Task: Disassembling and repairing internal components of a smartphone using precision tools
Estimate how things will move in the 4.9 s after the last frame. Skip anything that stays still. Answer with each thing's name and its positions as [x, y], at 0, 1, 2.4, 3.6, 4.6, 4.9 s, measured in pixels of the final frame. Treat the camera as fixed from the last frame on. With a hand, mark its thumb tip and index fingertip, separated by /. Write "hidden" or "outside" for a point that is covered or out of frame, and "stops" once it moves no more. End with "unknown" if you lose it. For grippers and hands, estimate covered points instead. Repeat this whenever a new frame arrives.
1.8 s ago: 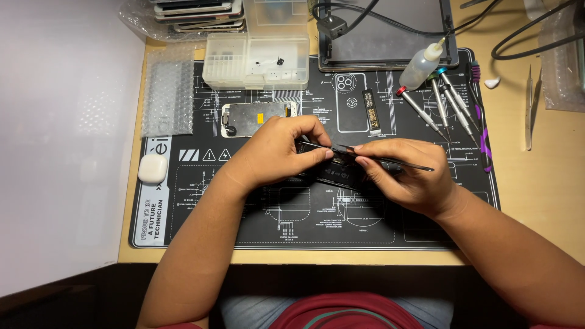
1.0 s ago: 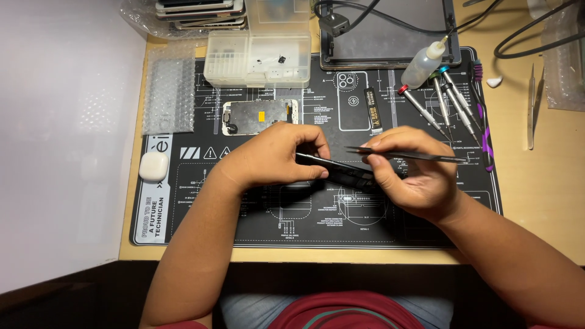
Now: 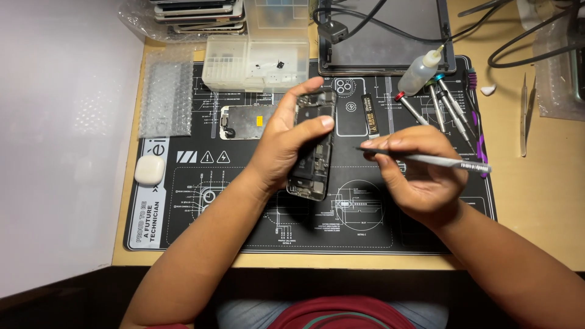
opened black smartphone body: [313, 148] [320, 160] [320, 160] [338, 151] stops
black tweezers: [422, 159] [417, 173] [415, 177] [432, 153] [409, 164] [406, 173]
phone logic board: [323, 154] [331, 168] [332, 167] [352, 145] [347, 144] [348, 141]
left hand: [331, 121]/[321, 84] [340, 133]/[328, 100] [341, 133]/[326, 99] [339, 122]/[338, 106] [334, 118]/[327, 108] [335, 118]/[327, 108]
right hand: [380, 155]/[395, 145] [378, 173]/[394, 167] [367, 171]/[375, 171] [389, 141]/[401, 139] [366, 147]/[374, 147] [367, 152]/[371, 151]

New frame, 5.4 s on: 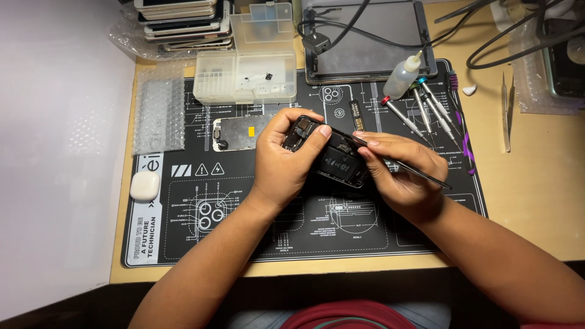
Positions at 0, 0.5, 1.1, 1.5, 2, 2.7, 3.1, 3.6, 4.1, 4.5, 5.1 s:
black tweezers: [402, 164] [402, 163] [401, 162] [403, 169] [401, 172] [385, 186] [382, 186] [382, 189] [398, 177] [398, 175] [369, 186]
left hand: [326, 124]/[318, 115] [326, 124]/[318, 117] [327, 126]/[319, 118] [330, 130]/[322, 122] [331, 130]/[323, 123] [330, 133]/[324, 126] [328, 132]/[322, 125] [330, 133]/[324, 126] [327, 131]/[320, 123] stops
right hand: [361, 149]/[368, 148] [359, 149]/[368, 146] [360, 148]/[369, 146] [360, 151]/[367, 149] [360, 152]/[363, 151] [356, 162]/[353, 159] [354, 162]/[350, 158] [356, 165]/[350, 158] [362, 156]/[365, 152] [360, 154]/[364, 152] [353, 159]/[346, 151]

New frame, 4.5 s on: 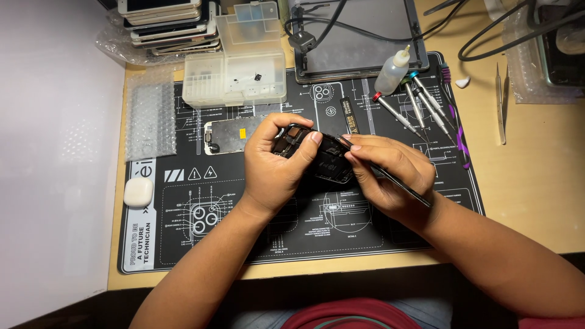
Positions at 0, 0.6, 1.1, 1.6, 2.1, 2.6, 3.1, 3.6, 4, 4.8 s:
opened black smartphone body: [321, 155] [318, 154] [318, 152] [323, 154] [322, 155] [324, 176] [324, 176] [325, 174] stops
black tweezers: [387, 174] [359, 190] [371, 180] [375, 160] [377, 150] [365, 162] [364, 165] [369, 168] [375, 166] [375, 164]
small black SIM tray: hidden [329, 130] [328, 129] [332, 134] [330, 135] [328, 154] [326, 153] [268, 111] [237, 75] [245, 69]
phone logic board: [332, 149] [326, 144] [328, 144] [334, 148] [332, 149] [333, 167] [331, 166] stops
left hand: [317, 133]/[308, 124] [313, 129]/[304, 123] [312, 127]/[305, 121] [319, 130]/[312, 121] [315, 133]/[309, 124] [322, 152]/[324, 152] [319, 149]/[318, 152] [260, 111]/[267, 105] [232, 72]/[233, 70] [305, 153]/[310, 145]
right hand: [348, 154]/[352, 151] [341, 159]/[333, 151] [347, 154]/[341, 146] [388, 126]/[366, 114] [355, 143]/[346, 149] [346, 157]/[346, 164] [344, 156]/[347, 164] [348, 154]/[349, 162] stops

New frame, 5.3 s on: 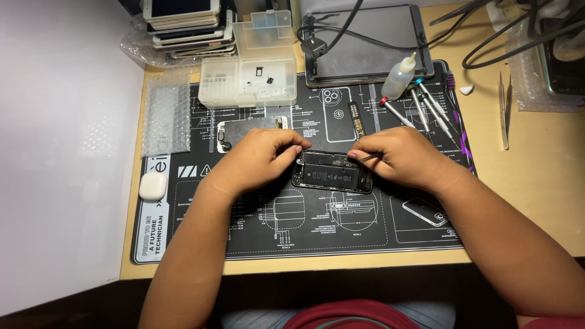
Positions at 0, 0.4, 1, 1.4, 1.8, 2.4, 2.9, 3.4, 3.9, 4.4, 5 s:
black tweezers: [371, 155] [372, 149] [386, 117] [378, 111] stops
red-capped screwdriver: [402, 118] [402, 118] [402, 118] [402, 118] [402, 118] [389, 109] [373, 105] [364, 122] [352, 126] [367, 124] [397, 106]
left hand: [298, 149]/[305, 150] [298, 151]/[304, 151] [294, 158]/[304, 155] [294, 161]/[304, 155] [306, 171]/[308, 154] [298, 201]/[303, 164] [312, 171]/[310, 167] [316, 166]/[313, 164] [316, 166]/[313, 164] [318, 167]/[316, 163] [321, 168]/[317, 162]
right hand: [354, 152]/[357, 159] [358, 150]/[354, 149] [388, 131]/[386, 116] [381, 124]/[379, 119] [441, 99]/[432, 96] [402, 121]/[401, 115] [380, 129]/[376, 123] [348, 141]/[346, 134] [345, 144]/[345, 141] [346, 146]/[345, 143] [369, 136]/[359, 112]

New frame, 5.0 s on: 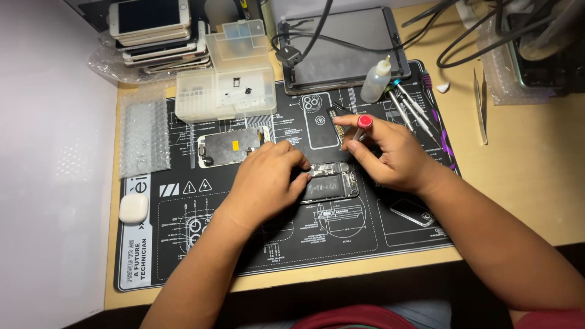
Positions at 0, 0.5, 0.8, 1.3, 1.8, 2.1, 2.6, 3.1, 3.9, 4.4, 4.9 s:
red-capped screwdriver: [358, 134] [336, 162] [334, 162] [336, 162] [345, 159] [345, 160] [338, 162] [345, 156] [353, 152] stops
left hand: [305, 177]/[301, 171] [302, 171]/[298, 170] [303, 167]/[298, 167] [308, 179]/[299, 170] [307, 176]/[299, 169] [306, 176]/[298, 168] [307, 177]/[298, 168] [304, 180]/[305, 169] [306, 181]/[309, 176] stops
right hand: [350, 143]/[337, 120] [343, 167]/[340, 165] [342, 168]/[339, 165] [343, 166]/[342, 164] [343, 165]/[346, 169] [341, 163]/[345, 169] [341, 164]/[333, 169] [345, 159]/[332, 162] [348, 153]/[330, 162] stops

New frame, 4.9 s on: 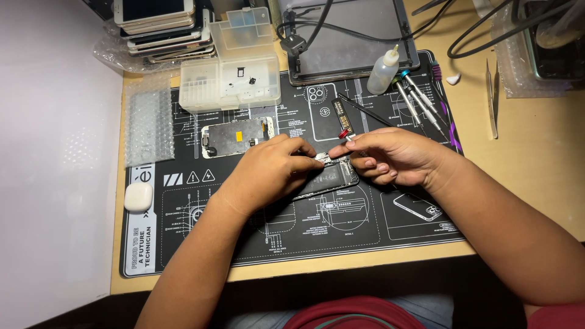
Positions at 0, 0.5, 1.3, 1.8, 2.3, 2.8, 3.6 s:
red-capped screwdriver: [352, 138] [349, 142] [351, 153] stops
left hand: [306, 174]/[313, 170] [308, 171]/[317, 153] [287, 175]/[303, 145] [288, 192]/[303, 147] [291, 190]/[300, 162] [304, 179]/[301, 167] [309, 178]/[314, 164]
right hand: [351, 146]/[333, 153] [350, 145]/[334, 153] [332, 164]/[330, 165] [333, 163]/[331, 164] [333, 163]/[333, 165] [332, 164]/[333, 167] [331, 166]/[341, 175]

